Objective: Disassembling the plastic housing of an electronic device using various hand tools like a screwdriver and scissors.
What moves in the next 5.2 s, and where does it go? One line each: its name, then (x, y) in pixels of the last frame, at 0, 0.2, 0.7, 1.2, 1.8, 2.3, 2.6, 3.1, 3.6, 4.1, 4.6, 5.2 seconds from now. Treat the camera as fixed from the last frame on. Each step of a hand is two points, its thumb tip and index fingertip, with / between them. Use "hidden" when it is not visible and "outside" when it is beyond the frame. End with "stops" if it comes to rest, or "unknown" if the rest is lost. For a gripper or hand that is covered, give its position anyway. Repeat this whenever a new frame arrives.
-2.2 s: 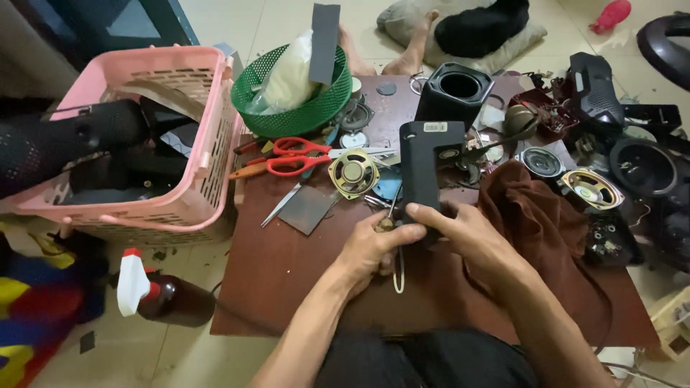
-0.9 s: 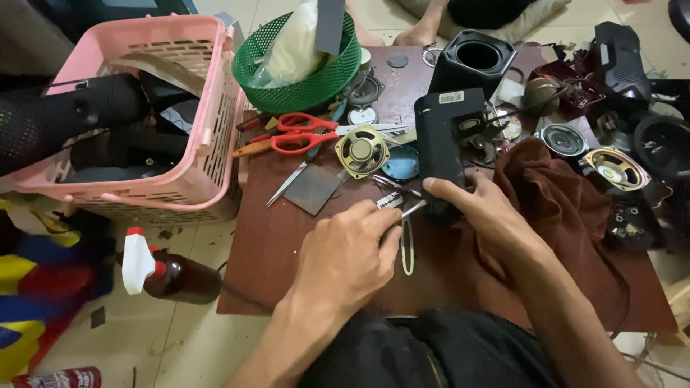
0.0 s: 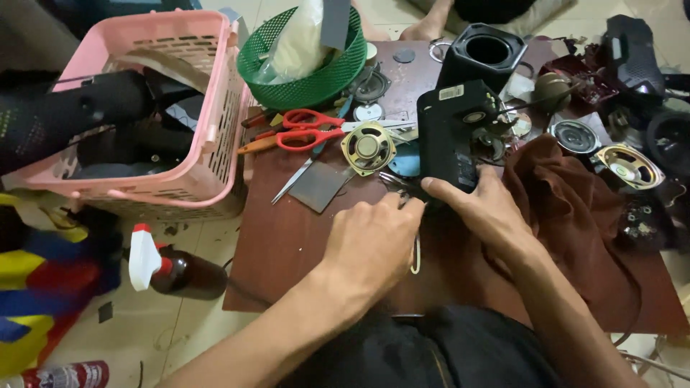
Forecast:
black plastic electronic device: (448, 140) (452, 139) (442, 137) (446, 149) (442, 145) (440, 156) (445, 164) (455, 155) stops
flathead screwdriver with wrapped yellow handle: (404, 214) (404, 214) (397, 217) (410, 227) (408, 204) (415, 230) (416, 244) (420, 245) (408, 249) (417, 225) (407, 221) (393, 223)
left hand: (399, 223)/(403, 217) (408, 214)/(413, 222) (401, 219)/(408, 214) (415, 232)/(419, 221) (397, 211)/(403, 202) (414, 237)/(418, 232) (427, 250)/(429, 242) (406, 233)/(418, 236) (404, 219)/(405, 220) (416, 239)/(400, 237) (399, 245)/(404, 258) (406, 262)/(414, 263)
right hand: (415, 184)/(458, 181) (423, 185)/(461, 178) (420, 182)/(461, 168) (423, 193)/(482, 172) (428, 184)/(477, 164) (434, 211)/(484, 167) (437, 221)/(489, 163) (437, 232)/(427, 249) (433, 230)/(413, 241) (443, 208)/(425, 221) (437, 206)/(417, 219) (419, 214)/(404, 221)

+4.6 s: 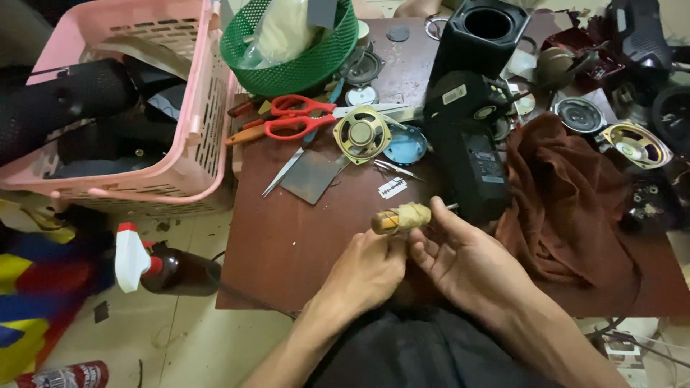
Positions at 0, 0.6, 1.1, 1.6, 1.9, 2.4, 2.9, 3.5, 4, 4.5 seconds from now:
black plastic electronic device: (469, 148) (469, 148) (469, 148) (469, 148) (455, 142) (462, 143) stops
flathead screwdriver with wrapped yellow handle: (408, 218) (392, 221) (402, 208) (385, 214) (385, 214) (385, 214) (399, 217) (447, 228) (424, 190) (431, 189)
flat metal tweezers: hidden hidden hidden (441, 218) (430, 218) (434, 214) (451, 213) (477, 215) stops
left hand: (399, 244)/(405, 257) (407, 260)/(416, 260) (427, 247)/(430, 261) (433, 229)/(432, 259) (432, 228)/(418, 243) (429, 224)/(416, 243) (444, 243)/(424, 240) (451, 245)/(436, 241) (423, 204)/(408, 201) (424, 200)/(415, 196)
right hand: (439, 201)/(418, 215) (421, 211)/(404, 218) (438, 199)/(417, 212) (491, 169)/(524, 143) (453, 160)/(489, 178) (480, 183)/(525, 178) (452, 221)/(442, 237) (490, 215)/(482, 229) (490, 214)/(495, 229) (487, 215)/(496, 229)

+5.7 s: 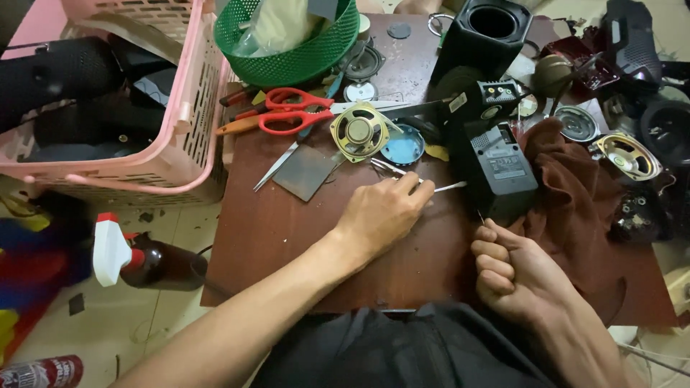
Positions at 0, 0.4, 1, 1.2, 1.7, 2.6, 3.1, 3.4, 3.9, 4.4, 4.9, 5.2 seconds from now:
black plastic electronic device: (492, 151) (492, 151) (492, 151) (492, 151) (492, 151) (492, 151) (486, 142) (481, 149) (480, 150) stops
flathead screwdriver with wrapped yellow handle: (437, 191) (444, 186) (447, 190) (449, 190) (460, 192) (446, 196) (450, 193) (446, 199) (444, 195) (446, 199) (449, 197) (451, 196)
flat metal tweezers: (481, 217) (481, 216) (481, 223) (482, 224) (478, 221) (453, 150) (404, 146) stops
left hand: (410, 193)/(414, 187) (421, 185)/(421, 185) (438, 193)/(427, 199) (441, 196)/(432, 205) (454, 193)/(443, 218) (447, 204)/(444, 208) (442, 197)/(425, 216) (422, 211)/(422, 207) (419, 203)/(418, 198) (437, 207)/(432, 229) (441, 202)/(432, 216) (440, 202)/(428, 199)
right hand: (491, 219)/(499, 234) (492, 219)/(498, 236) (488, 223)/(491, 241) (489, 223)/(494, 240) (487, 224)/(474, 249) (459, 175)/(462, 149) (473, 193)/(530, 146) (469, 209)/(523, 149) stops

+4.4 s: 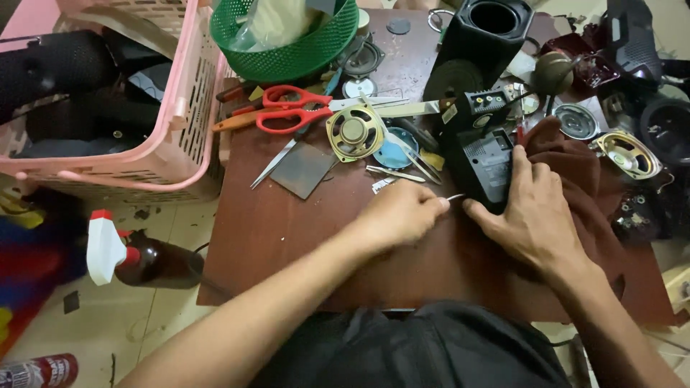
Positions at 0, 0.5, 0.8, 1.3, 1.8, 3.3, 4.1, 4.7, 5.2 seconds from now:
black plastic electronic device: (481, 152) (478, 152) (480, 151) (485, 149) (481, 150) (491, 134) (470, 146) (469, 148) (473, 132)
flathead screwdriver with wrapped yellow handle: (448, 198) (451, 196) (454, 195) (461, 196) (458, 201) (462, 182) (438, 205) (422, 214) (417, 213)
left hand: (439, 206)/(433, 228) (442, 201)/(434, 215) (442, 201)/(429, 197) (451, 197)/(432, 223) (450, 202)/(445, 227) (452, 186)/(432, 206) (431, 211)/(409, 220) (420, 218)/(398, 230) (423, 214)/(397, 226)
right hand: (472, 204)/(523, 147) (472, 205)/(522, 147) (472, 204)/(524, 147) (476, 204)/(526, 146) (473, 208)/(523, 150) (490, 188)/(482, 192) (456, 212)/(505, 149) (443, 213)/(512, 153) (448, 206)/(512, 152)

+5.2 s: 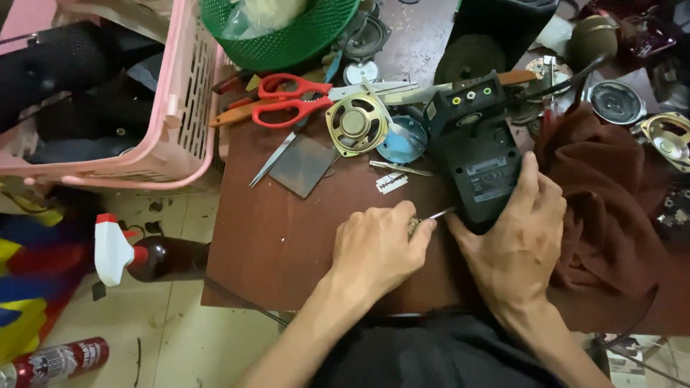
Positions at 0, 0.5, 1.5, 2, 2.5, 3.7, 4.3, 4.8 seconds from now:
black plastic electronic device: (478, 153) (473, 154) (492, 148) (498, 149) (450, 140) (498, 140) (516, 158) (486, 170)
flathead screwdriver with wrapped yellow handle: (420, 223) (431, 224) (345, 186) (305, 216) (306, 208) stops
small red-handled screwdriver: (545, 125) (545, 125) (545, 125) (545, 125) (545, 125) hidden (478, 197) (401, 224)
left hand: (427, 223)/(399, 234) (428, 227)/(406, 249) (348, 192)/(332, 195) (390, 203)/(376, 184) (472, 185)/(434, 158) (429, 164)/(444, 115) (376, 156)/(375, 165) (395, 206)/(410, 211)
right hand: (456, 211)/(531, 155) (457, 216)/(525, 154) (480, 197)/(551, 156) (486, 195)/(547, 160) (475, 195)/(472, 169) (547, 224)/(554, 236) (491, 205)/(503, 218) (525, 210)/(518, 120)

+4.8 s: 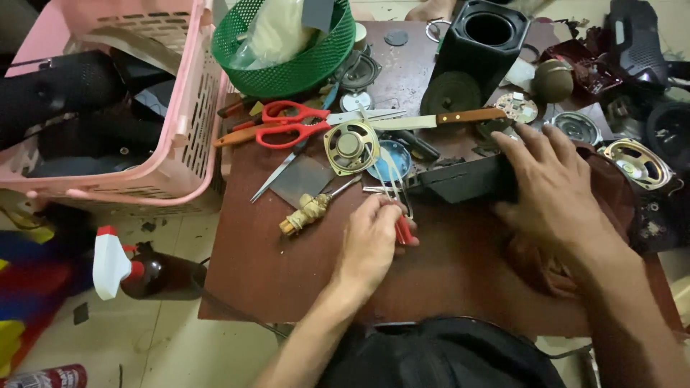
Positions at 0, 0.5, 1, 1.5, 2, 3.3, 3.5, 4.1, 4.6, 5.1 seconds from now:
black plastic electronic device: (474, 179) (485, 176) (470, 193) (460, 179) (455, 179) (461, 176) (458, 180) (457, 175) (453, 179) (451, 173)
small red-handled screwdriver: (400, 221) (418, 189) (443, 201) (434, 202) (428, 206) (430, 203) (430, 206) (420, 205) (419, 208) (419, 215)
left hand: (394, 209)/(407, 214) (417, 199)/(419, 193) (444, 210)/(432, 220) (431, 210)/(415, 221) (423, 218)/(420, 226) (418, 219)/(418, 197) (428, 213)/(408, 217) (409, 197)/(418, 208) (411, 217)/(401, 204) (413, 210)/(423, 216)
right hand: (510, 214)/(500, 134) (499, 181)/(498, 184) (493, 189)/(489, 186) (470, 202)/(492, 163) (467, 204)/(492, 165) (465, 207)/(495, 172) (462, 207)/(491, 173) (464, 204)/(497, 171) (459, 208)/(490, 179) (462, 201)/(489, 166)

